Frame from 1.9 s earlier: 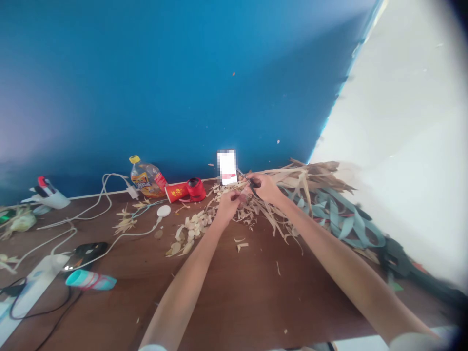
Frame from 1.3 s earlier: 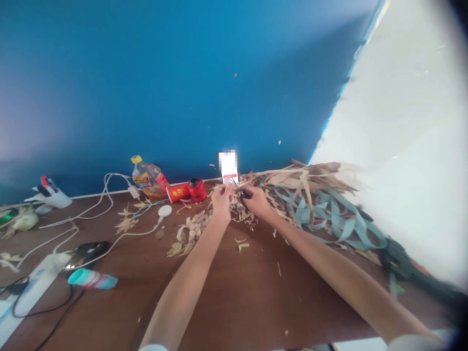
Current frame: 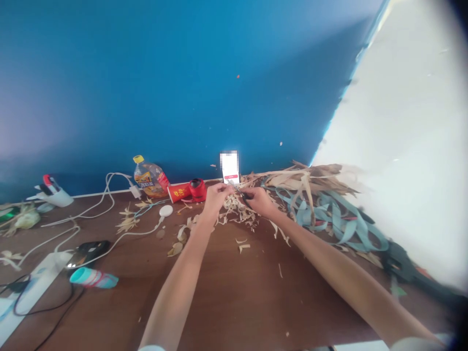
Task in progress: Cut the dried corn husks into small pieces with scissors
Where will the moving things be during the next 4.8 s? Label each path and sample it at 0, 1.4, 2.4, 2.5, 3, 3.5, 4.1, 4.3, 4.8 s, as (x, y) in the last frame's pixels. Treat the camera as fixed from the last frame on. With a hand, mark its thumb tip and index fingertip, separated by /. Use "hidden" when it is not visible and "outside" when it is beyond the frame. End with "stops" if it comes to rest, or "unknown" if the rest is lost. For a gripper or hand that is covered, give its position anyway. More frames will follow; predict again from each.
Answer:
black-handled scissors: (242, 193) (250, 201) (252, 197) (253, 199) (254, 193) (244, 184) (242, 189) (242, 189) (248, 189)
small dried corn husk piece: (229, 189) (231, 202) (234, 198) (235, 200) (237, 198) (230, 184) (226, 185) (227, 184) (230, 186)
left hand: (233, 187)/(233, 190) (236, 208)/(229, 212) (238, 201)/(233, 207) (238, 203)/(232, 209) (239, 200)/(235, 206) (234, 180)/(236, 186) (229, 180)/(231, 185) (231, 180)/(232, 185) (235, 186)/(233, 191)
right hand: (243, 199)/(236, 195) (261, 203)/(253, 208) (261, 202)/(254, 205) (261, 204)/(255, 207) (261, 197)/(258, 201) (246, 193)/(242, 189) (243, 196)/(240, 194) (244, 196)/(241, 195) (253, 196)/(248, 197)

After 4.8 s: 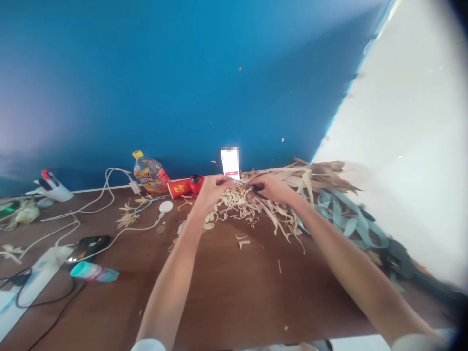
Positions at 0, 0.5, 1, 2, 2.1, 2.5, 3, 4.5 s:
black-handled scissors: (249, 185) (248, 183) (248, 182) (258, 194) (258, 195) (258, 176) (256, 174) (255, 171)
small dried corn husk piece: (231, 182) (232, 179) (234, 179) (239, 195) (239, 196) (237, 186) (245, 182) (248, 178)
left hand: (236, 182)/(233, 187) (236, 179)/(235, 183) (237, 180)/(237, 182) (241, 200)/(235, 205) (241, 201)/(235, 206) (238, 186)/(237, 192) (245, 184)/(243, 189) (250, 181)/(249, 186)
right hand: (254, 192)/(248, 194) (250, 191)/(245, 189) (251, 191)/(246, 191) (270, 195)/(259, 199) (271, 196)/(260, 200) (267, 182)/(258, 182) (254, 184)/(249, 179) (252, 183)/(249, 171)

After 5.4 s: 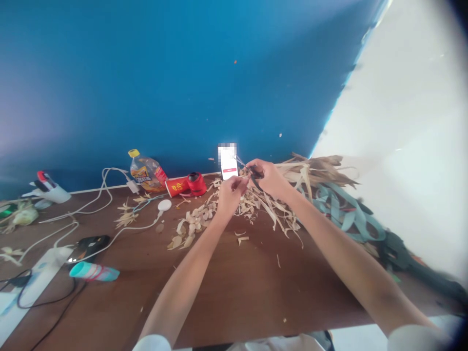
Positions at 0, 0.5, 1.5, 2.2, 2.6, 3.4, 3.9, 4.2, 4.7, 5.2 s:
black-handled scissors: (249, 169) (249, 170) (235, 182) (234, 184) (233, 183) (238, 183) (240, 181) (242, 181) (246, 181) (250, 181)
small dried corn husk piece: (245, 175) (245, 177) (225, 180) (221, 178) (220, 176) (221, 174) (221, 173) (223, 174) (224, 173) (230, 178)
left hand: (247, 179)/(247, 186) (246, 180)/(246, 185) (226, 173)/(226, 176) (220, 170)/(223, 181) (222, 169)/(224, 178) (223, 171)/(224, 178) (225, 170)/(225, 176) (228, 172)/(227, 177) (228, 171)/(227, 176) (235, 176)/(234, 180)
right hand: (250, 180)/(245, 171) (250, 180)/(245, 171) (243, 191)/(236, 183) (242, 193)/(234, 187) (241, 192)/(235, 191) (243, 189)/(240, 191) (243, 188)/(241, 190) (243, 190)/(241, 191) (250, 189)/(247, 192) (253, 190)/(249, 190)

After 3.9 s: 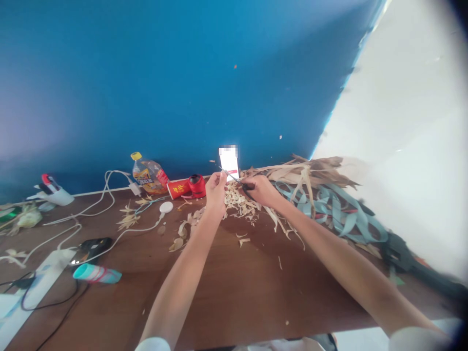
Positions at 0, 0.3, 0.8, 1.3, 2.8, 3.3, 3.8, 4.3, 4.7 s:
black-handled scissors: (241, 183) (243, 183) (247, 183) (251, 183) (257, 186) (246, 180) (251, 181) (254, 180) (257, 182)
small dried corn husk piece: (222, 175) (224, 177) (225, 176) (231, 180) (238, 192) (230, 177) (233, 178) (235, 179) (236, 182)
left hand: (226, 173)/(226, 178) (229, 174)/(228, 179) (229, 174)/(228, 178) (235, 178)/(235, 183) (241, 193)/(239, 198) (233, 176)/(234, 180) (236, 177)/(236, 181) (236, 177)/(237, 182) (238, 181)/(239, 186)
right hand: (244, 190)/(242, 192) (244, 192)/(242, 193) (251, 191)/(248, 194) (254, 192)/(250, 192) (264, 191)/(259, 195) (252, 186)/(250, 189) (256, 186)/(250, 187) (261, 186)/(253, 188) (263, 186)/(254, 187)

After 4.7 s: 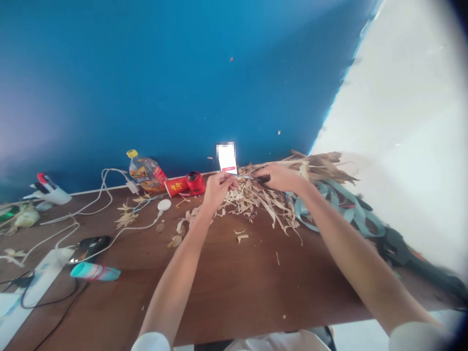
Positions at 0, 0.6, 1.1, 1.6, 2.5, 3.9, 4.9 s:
black-handled scissors: (254, 178) (256, 179) (257, 181) (248, 169) (237, 180) (243, 179) (246, 172)
small dried corn husk piece: (233, 178) (233, 179) (233, 180) (224, 176) stops
left hand: (235, 177)/(237, 182) (236, 179)/(236, 184) (237, 180)/(237, 184) (228, 173)/(228, 177) (221, 170)/(222, 181) (224, 173)/(226, 176) (224, 172)/(226, 173)
right hand: (260, 183)/(251, 184) (261, 183)/(252, 184) (264, 184)/(254, 187) (255, 177)/(247, 177) (247, 187)/(241, 186) (251, 184)/(246, 187) (252, 180)/(246, 180)

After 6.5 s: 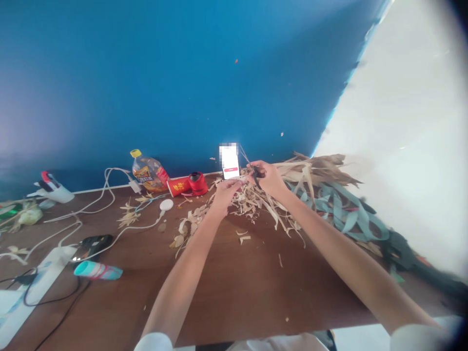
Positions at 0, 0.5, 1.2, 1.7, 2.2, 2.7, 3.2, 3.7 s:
black-handled scissors: (252, 166) (252, 168) (266, 164) (265, 163) (268, 161) (278, 158) (281, 161) (294, 139)
small dried corn husk piece: (240, 181) (206, 209) hidden hidden hidden hidden hidden hidden
long dried corn husk strip: hidden hidden hidden hidden hidden hidden (277, 172) (293, 169)
left hand: (244, 182)/(245, 184) (208, 212)/(205, 214) (202, 213)/(198, 210) (213, 202)/(211, 202) (215, 186)/(213, 188) (225, 189)/(228, 184) (232, 186)/(233, 184) (237, 189)/(239, 187)
right hand: (247, 177)/(247, 167) (249, 179)/(249, 172) (263, 177)/(265, 170) (261, 176)/(263, 169) (265, 174)/(266, 169) (278, 168)/(277, 164) (284, 168)/(282, 161) (285, 150)/(288, 139)

